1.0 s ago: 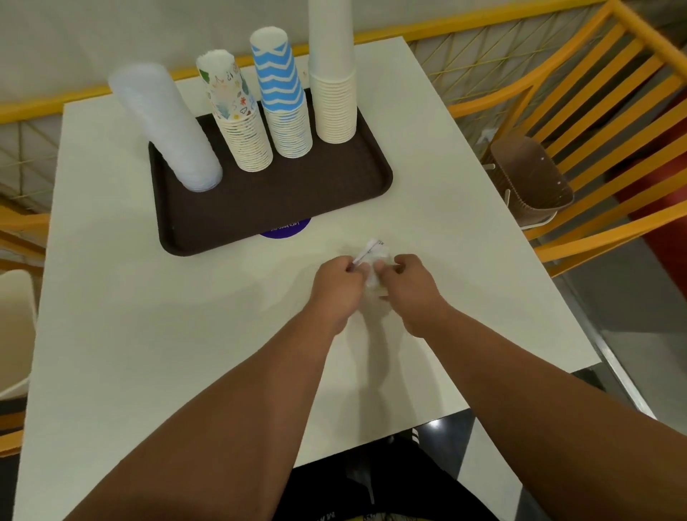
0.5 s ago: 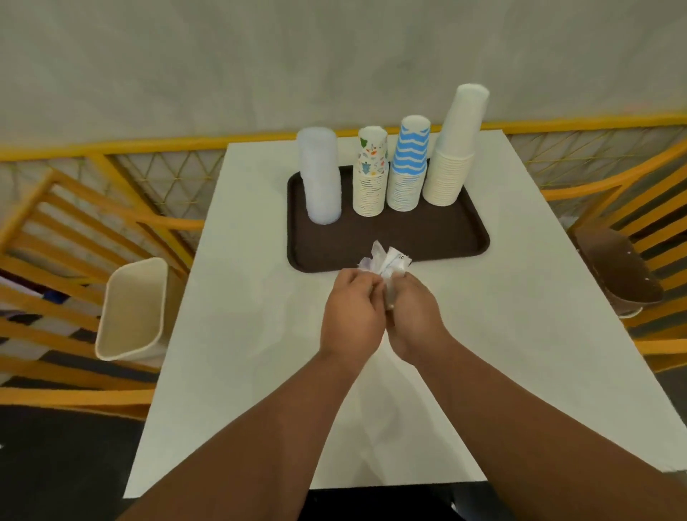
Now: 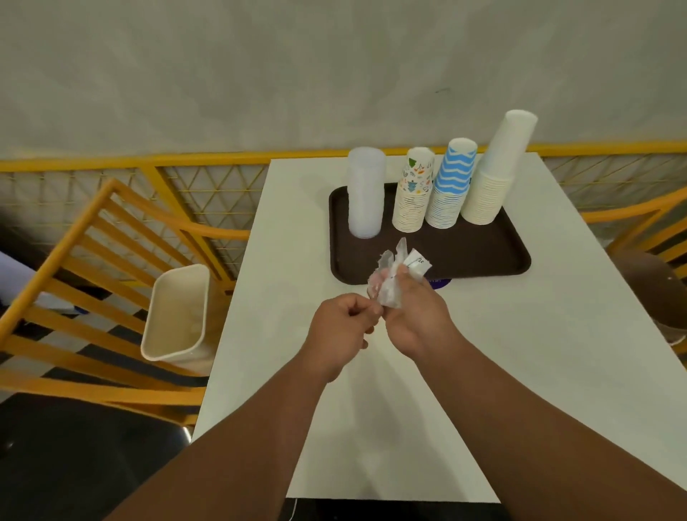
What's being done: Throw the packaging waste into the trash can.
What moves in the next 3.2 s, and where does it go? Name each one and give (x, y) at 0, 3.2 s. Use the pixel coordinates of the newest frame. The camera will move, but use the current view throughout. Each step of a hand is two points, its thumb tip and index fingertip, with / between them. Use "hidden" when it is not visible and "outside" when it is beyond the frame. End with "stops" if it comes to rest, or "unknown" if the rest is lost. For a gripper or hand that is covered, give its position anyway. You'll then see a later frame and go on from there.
crumpled clear plastic packaging: (396, 274) (214, 318)
left hand: (379, 306)/(381, 317) (211, 341)/(213, 343)
right hand: (395, 268)/(388, 266) (208, 296)/(209, 297)

